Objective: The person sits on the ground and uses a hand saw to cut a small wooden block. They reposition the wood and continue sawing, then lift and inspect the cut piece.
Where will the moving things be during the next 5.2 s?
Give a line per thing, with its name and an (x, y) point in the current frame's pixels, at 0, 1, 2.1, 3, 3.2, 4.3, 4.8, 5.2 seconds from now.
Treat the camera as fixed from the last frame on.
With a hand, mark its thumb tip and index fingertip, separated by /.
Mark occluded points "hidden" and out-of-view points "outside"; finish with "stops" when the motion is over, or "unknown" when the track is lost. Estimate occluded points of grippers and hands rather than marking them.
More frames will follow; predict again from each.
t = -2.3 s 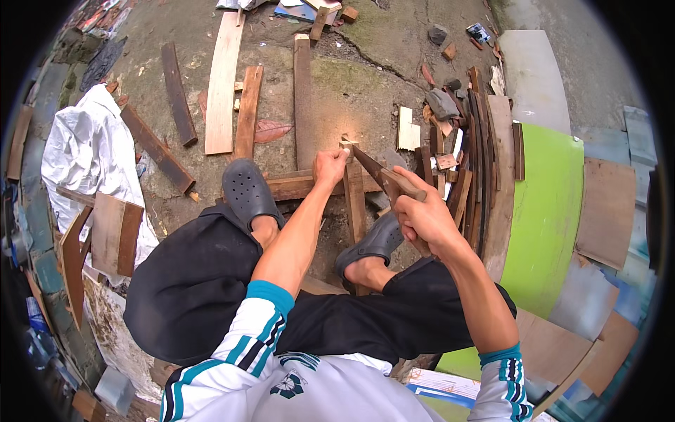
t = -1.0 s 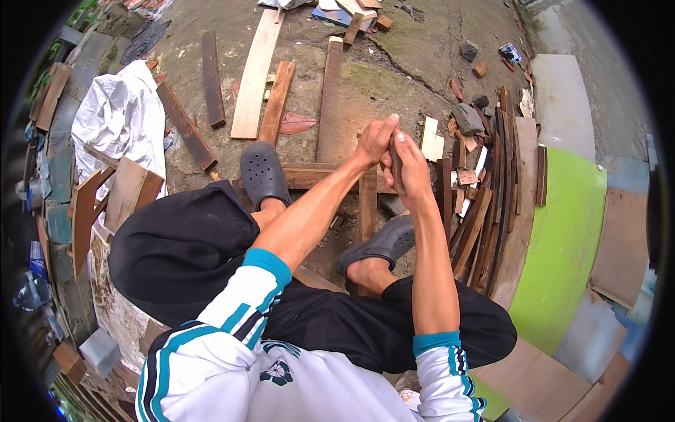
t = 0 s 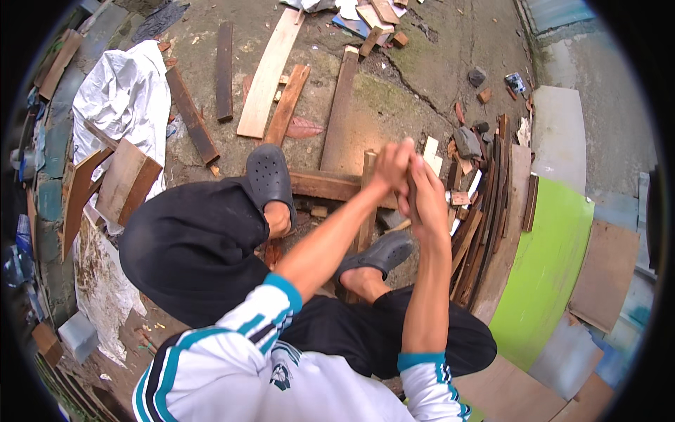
hand saw with wooden handle: (410, 188) (415, 220) (418, 206) (420, 216) (408, 188) (429, 213) (425, 210) (430, 208)
left hand: (419, 155)/(410, 161) (415, 169)/(412, 193) (426, 172)/(422, 193) (423, 179)/(420, 202) (409, 147)/(405, 170) (432, 168)/(430, 196) (427, 167)/(428, 195) (431, 163)/(427, 191)
right hand: (418, 159)/(400, 164) (423, 195)/(410, 183) (440, 197)/(422, 185) (436, 207)/(420, 195) (416, 165)/(402, 161) (451, 200)/(425, 189) (445, 197)/(420, 186) (448, 189)/(423, 184)

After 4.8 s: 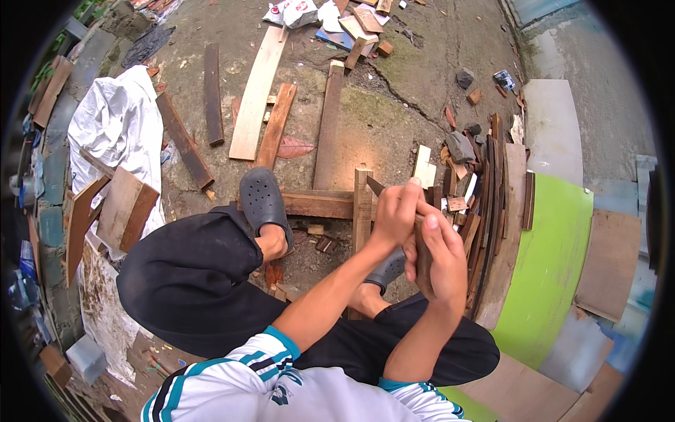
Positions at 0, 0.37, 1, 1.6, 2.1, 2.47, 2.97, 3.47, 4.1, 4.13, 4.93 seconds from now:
hand saw with wooden handle: (413, 224) (418, 222) (383, 202) (387, 190) (408, 209) (384, 184) (397, 196) (393, 206) (402, 224) (401, 216) (370, 201)
left hand: (413, 179)/(417, 207) (416, 175)/(416, 203) (387, 164)/(387, 187) (387, 160)/(386, 182) (404, 155)/(405, 181) (390, 153)/(389, 176) (394, 155)/(395, 177) (392, 162)/(395, 182) (402, 176)/(404, 198) (398, 172)/(398, 189) (378, 171)/(363, 191)
right hand: (431, 211)/(407, 201) (433, 203)/(409, 198) (389, 187)/(379, 180) (391, 169)/(381, 169) (414, 176)/(397, 175) (394, 171)/(381, 177) (400, 174)/(386, 174) (398, 182)/(386, 181) (406, 200)/(391, 194) (402, 192)/(387, 190) (394, 177)/(382, 177)

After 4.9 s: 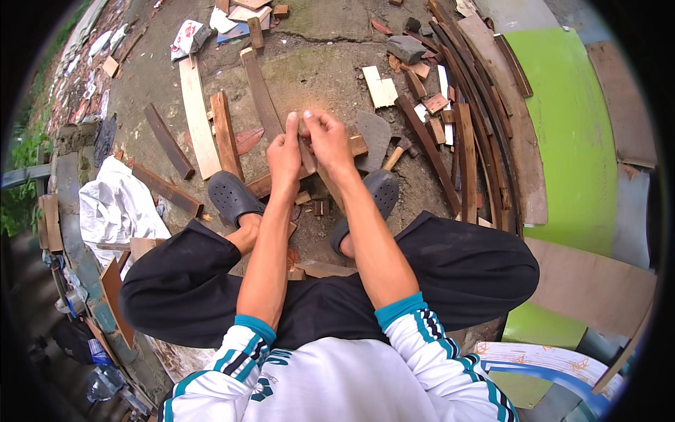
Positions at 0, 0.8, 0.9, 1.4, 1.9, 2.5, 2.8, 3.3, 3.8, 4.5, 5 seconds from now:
hand saw with wooden handle: (305, 148) (302, 137) (300, 146) (301, 124) (298, 124) (405, 142) (390, 161) (360, 161) (315, 149) (292, 153) (300, 159)
brown wooden plank with saw cuts: (331, 188) (331, 188) (330, 184) (325, 181) (318, 180) (314, 176) (314, 176) (314, 176) (314, 176) (320, 174) (322, 174)
left hand: (292, 117)/(299, 142) (291, 146)/(291, 143) (302, 140)/(295, 133) (307, 126)/(313, 134) (295, 126)/(310, 131) (286, 132)/(285, 129) (332, 190)/(345, 166) (299, 147)/(290, 120) (303, 139)/(299, 115) (299, 130)/(295, 134) (301, 132)/(301, 137)
right hand: (307, 112)/(305, 119) (288, 134)/(305, 119) (293, 146)/(315, 129) (306, 133)/(303, 127) (305, 136)/(304, 138) (432, 195)/(434, 147) (396, 202)/(413, 170) (373, 210)/(385, 174) (346, 207)/(358, 151) (312, 202)/(324, 155) (324, 220)/(340, 166)

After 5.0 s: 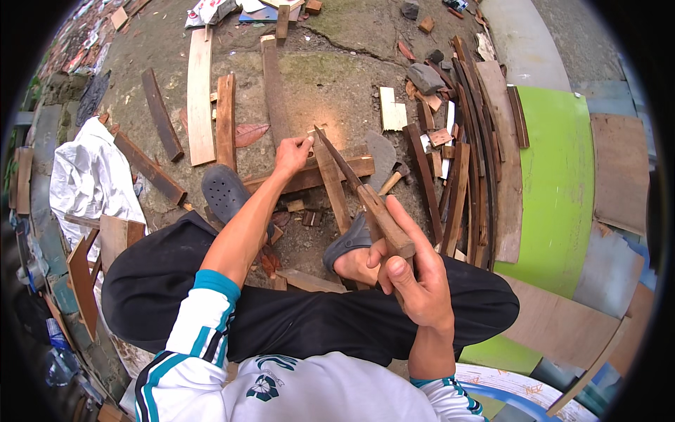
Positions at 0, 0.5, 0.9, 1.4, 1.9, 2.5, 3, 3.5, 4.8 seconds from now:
hand saw with wooden handle: (361, 190) (347, 159) (328, 142) (325, 135) (315, 141) (321, 137) (314, 139) (330, 154) (322, 135)
right hand: (390, 262)/(390, 202) (348, 162)/(349, 146) (329, 124)/(328, 135) (328, 122)/(332, 119) (325, 136)/(336, 129) (328, 126)/(334, 125) (325, 113)/(318, 130) (348, 129)/(328, 150) (334, 120)/(321, 133)

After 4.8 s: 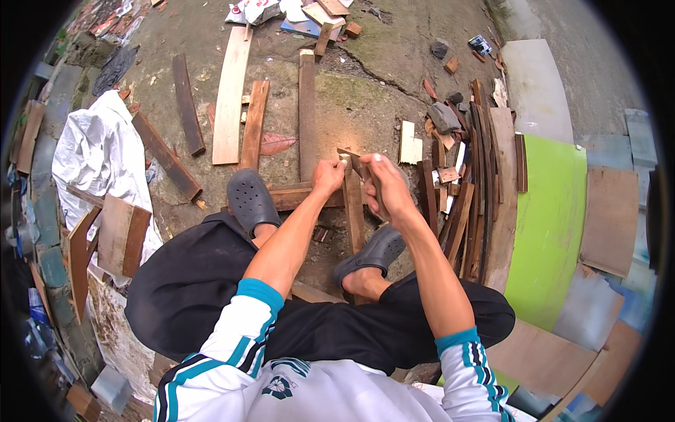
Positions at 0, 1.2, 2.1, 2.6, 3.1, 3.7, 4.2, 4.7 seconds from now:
hand saw with wooden handle: (363, 166) (359, 173) (356, 172) (367, 187) (372, 194) (360, 171) (358, 185) (377, 197)
right hand: (377, 155)/(361, 163) (377, 164)/(362, 174) (371, 162)/(355, 172) (384, 169)/(365, 181) (391, 180)/(371, 188) (367, 163)/(355, 171) (376, 172)/(359, 184) (393, 171)/(368, 186)

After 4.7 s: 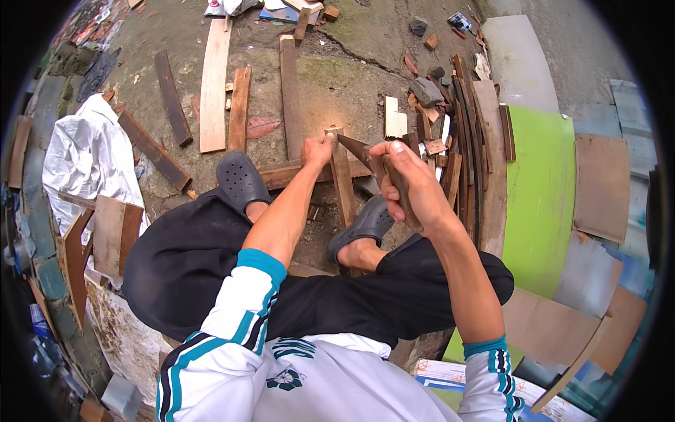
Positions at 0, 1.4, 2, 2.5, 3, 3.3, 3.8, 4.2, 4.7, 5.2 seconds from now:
hand saw with wooden handle: (374, 160) (465, 213) (444, 198) (437, 190) (449, 196) (451, 208) (467, 202) (478, 193) (479, 203) (468, 208)
brown wooden plank with saw cuts: (344, 192) (351, 206) (348, 202) (359, 197) (379, 197) (403, 190) (469, 156) (494, 113) (307, 148) (293, 153)
left hand: (330, 134)/(325, 141) (357, 169)/(330, 145) (359, 162)/(316, 155) (370, 170)/(328, 158) (388, 164)/(362, 157) (419, 157)/(393, 145) (539, 111)/(517, 72) (565, 148)/(561, 104) (382, 143)/(370, 114) (384, 154)/(371, 128)
right hand: (390, 133)/(365, 151) (493, 231)/(470, 222) (451, 217)/(444, 212) (441, 210)/(439, 204) (449, 213)/(448, 206) (445, 215)/(449, 207) (457, 209)/(459, 203) (477, 197)/(476, 191) (480, 204)/(478, 196) (476, 208)/(473, 199)

